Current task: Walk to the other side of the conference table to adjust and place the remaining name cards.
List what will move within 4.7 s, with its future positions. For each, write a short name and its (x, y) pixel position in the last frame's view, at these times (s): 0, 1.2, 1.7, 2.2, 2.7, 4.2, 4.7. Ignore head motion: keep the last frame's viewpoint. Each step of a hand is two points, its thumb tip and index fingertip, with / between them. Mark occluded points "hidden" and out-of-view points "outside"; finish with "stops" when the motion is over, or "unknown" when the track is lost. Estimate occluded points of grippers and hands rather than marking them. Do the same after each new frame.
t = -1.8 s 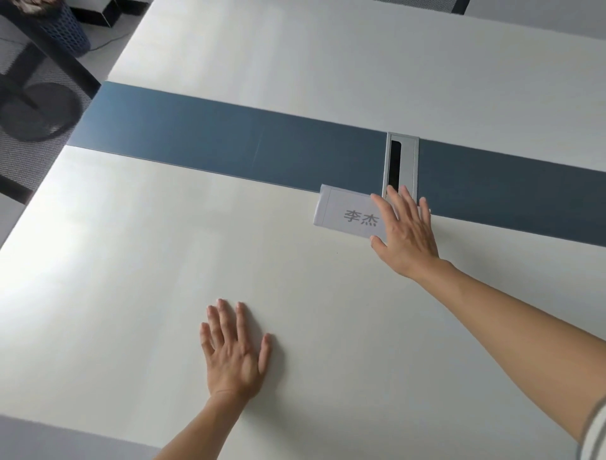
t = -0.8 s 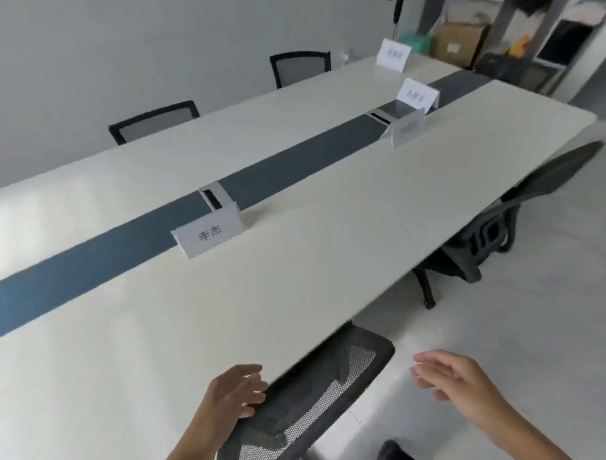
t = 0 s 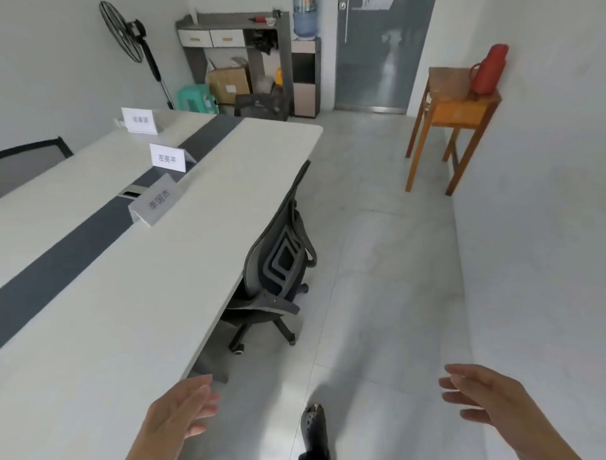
left hand: (204, 392)/(215, 383) (368, 120)/(371, 120) (364, 67)/(368, 65) (345, 64)/(346, 64) (310, 61)/(309, 62) (183, 44)/(181, 48) (163, 61)/(160, 61)
right hand: (440, 381)/(440, 377) (466, 110)/(461, 109) (432, 59)/(433, 67) (401, 58)/(399, 61) (342, 46)/(340, 46) (191, 42)/(189, 44) (143, 56)/(141, 58)

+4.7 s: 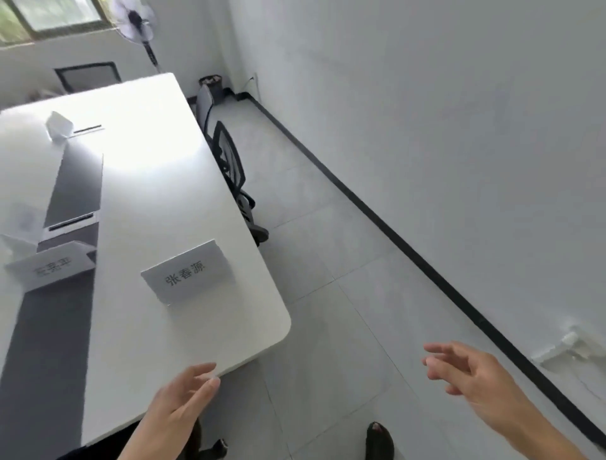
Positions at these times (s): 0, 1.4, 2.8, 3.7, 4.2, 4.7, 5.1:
white name card 张春源: (186, 273) (186, 271) (153, 319) (171, 240) (266, 190) (245, 134) (218, 118)
white name card 左铉封: hidden hidden (193, 273) (234, 183) (330, 163) (303, 116) (271, 92)
left hand: (218, 386)/(224, 372) (116, 332)/(118, 335) (113, 333)/(123, 336) (133, 253)/(145, 245) (245, 194)/(249, 190) (229, 132)/(234, 134) (205, 113)/(207, 117)
right hand: (427, 368)/(422, 356) (203, 264)/(201, 254) (214, 270)/(207, 254) (250, 168)/(250, 176) (348, 153)/(342, 159) (317, 106)/(314, 113) (282, 78)/(283, 95)

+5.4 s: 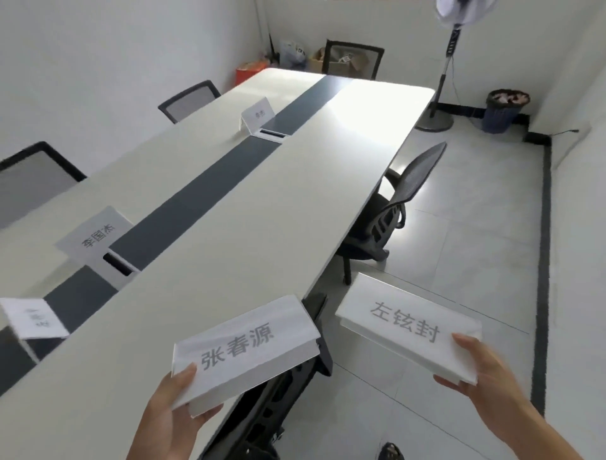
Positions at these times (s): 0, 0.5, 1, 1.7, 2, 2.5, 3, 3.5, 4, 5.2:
white name card 张春源: (243, 349) (188, 319) (156, 286) (154, 289) (147, 280) (143, 280) (137, 280) stops
white name card 左铉封: (408, 324) (311, 241) (222, 218) (204, 227) (208, 229) (209, 224) (256, 194) (436, 161) (483, 119) (464, 44)
left hand: (200, 368)/(214, 353) (160, 333)/(166, 330) (134, 294)/(119, 290) (142, 295)/(135, 277) (157, 279)/(140, 259) (151, 282)/(139, 261) (199, 233)/(199, 227) (381, 194)/(375, 193) (438, 171)/(423, 184) (443, 84)/(435, 95)
right hand: (453, 335)/(441, 333) (349, 244)/(342, 248) (265, 222)/(265, 227) (250, 228)/(249, 233) (255, 229)/(252, 234) (258, 230)/(256, 233) (299, 207)/(296, 212) (457, 193)/(444, 204) (507, 140)/(482, 169) (447, 66)/(437, 78)

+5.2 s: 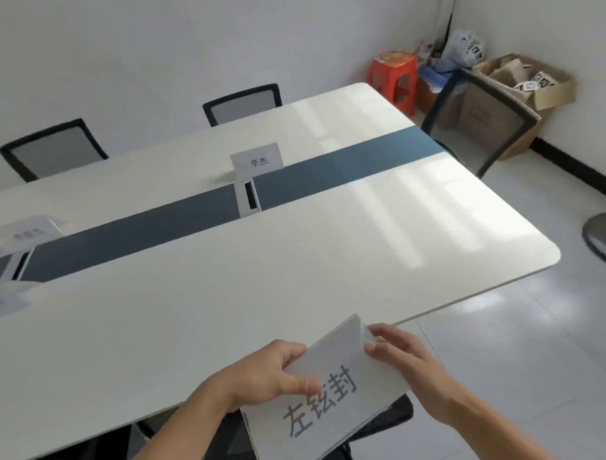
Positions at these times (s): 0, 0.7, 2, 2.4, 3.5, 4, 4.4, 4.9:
white name card 左铉封: (322, 398) (275, 254) (275, 212) stops
left hand: (325, 384)/(322, 374) (270, 239)/(263, 234) (276, 208)/(273, 188) (272, 211)/(272, 190) outside unknown
right hand: (368, 349)/(355, 343) (342, 288)/(353, 269) (344, 294)/(355, 278) (343, 294)/(354, 277) (348, 440)/(346, 441) outside outside outside

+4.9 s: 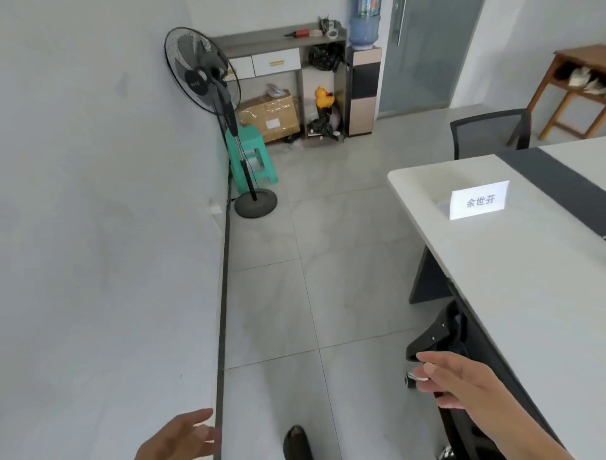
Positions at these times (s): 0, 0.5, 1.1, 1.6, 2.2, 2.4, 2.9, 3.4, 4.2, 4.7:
white name card 余世芬: (479, 200) (479, 200) (479, 200) (479, 200) (479, 200) (479, 200) (474, 160) (420, 108) (315, 147) (299, 201)
left hand: (220, 427)/(229, 416) (240, 196)/(248, 195) (305, 120)/(310, 120) (366, 100)/(371, 100) (426, 95)/(429, 101) (424, 97)/(427, 107) (440, 95)/(444, 100) (435, 69)/(452, 86) (332, 125)/(337, 146) (315, 168)/(322, 198)
right hand: (425, 369)/(415, 359) (378, 211)/(375, 211) (397, 140)/(395, 141) (428, 130)/(429, 130) (438, 165)/(448, 177) (446, 182)/(459, 200) (458, 153)/(463, 161) (413, 100)/(418, 104) (293, 136)/(300, 152) (265, 202)/(276, 209)

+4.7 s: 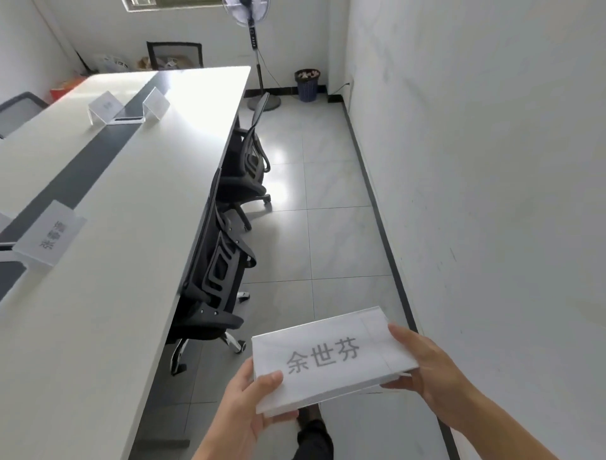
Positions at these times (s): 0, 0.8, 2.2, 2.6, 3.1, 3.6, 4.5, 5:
white name card 余世芬: (330, 359) (314, 153) (307, 39) (290, 38) (276, 17) (250, 19) (182, 17) (169, 19)
left hand: (288, 394)/(288, 359) (301, 143)/(298, 153) (303, 26)/(298, 38) (286, 25)/(282, 38) (272, 6)/(270, 16) (249, 8)/(245, 14) (186, 8)/(182, 16) (173, 9)/(172, 22)
right hand: (388, 324)/(370, 336) (400, 167)/(396, 169) (347, 37)/(345, 39) (325, 30)/(324, 32) (307, 10)/(307, 20) (273, 10)/(272, 11) (189, 18)/(189, 20) (156, 21)/(156, 23)

